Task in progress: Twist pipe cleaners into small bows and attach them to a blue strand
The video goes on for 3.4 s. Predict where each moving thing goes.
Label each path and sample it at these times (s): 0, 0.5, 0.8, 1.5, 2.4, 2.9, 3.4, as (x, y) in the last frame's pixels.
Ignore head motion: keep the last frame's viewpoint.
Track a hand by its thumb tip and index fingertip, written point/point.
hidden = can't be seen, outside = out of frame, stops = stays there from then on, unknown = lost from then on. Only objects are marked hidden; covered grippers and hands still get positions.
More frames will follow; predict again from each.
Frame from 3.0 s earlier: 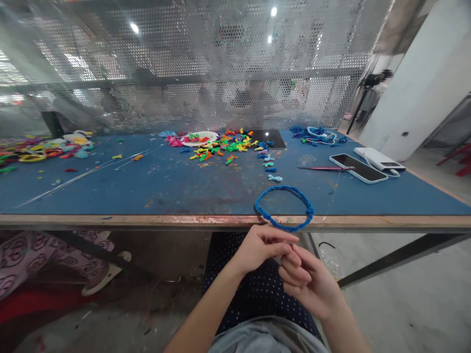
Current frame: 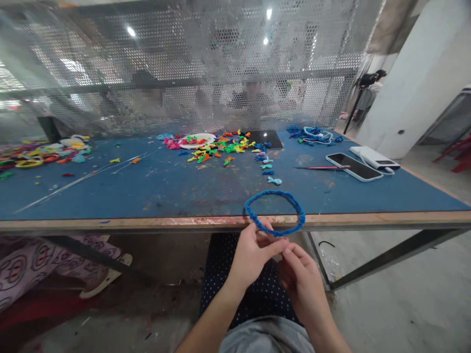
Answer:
blue pipe cleaner loop: (275, 213) (273, 217) (287, 191) stops
left hand: (289, 242)/(272, 232) (244, 231)/(244, 239) (217, 170)/(206, 175) (280, 250)/(277, 256) (250, 225)/(252, 230) (283, 255)/(286, 259) (262, 241)/(263, 248)
right hand: (283, 247)/(280, 256) (271, 256)/(268, 259) (289, 240)/(300, 264) unknown

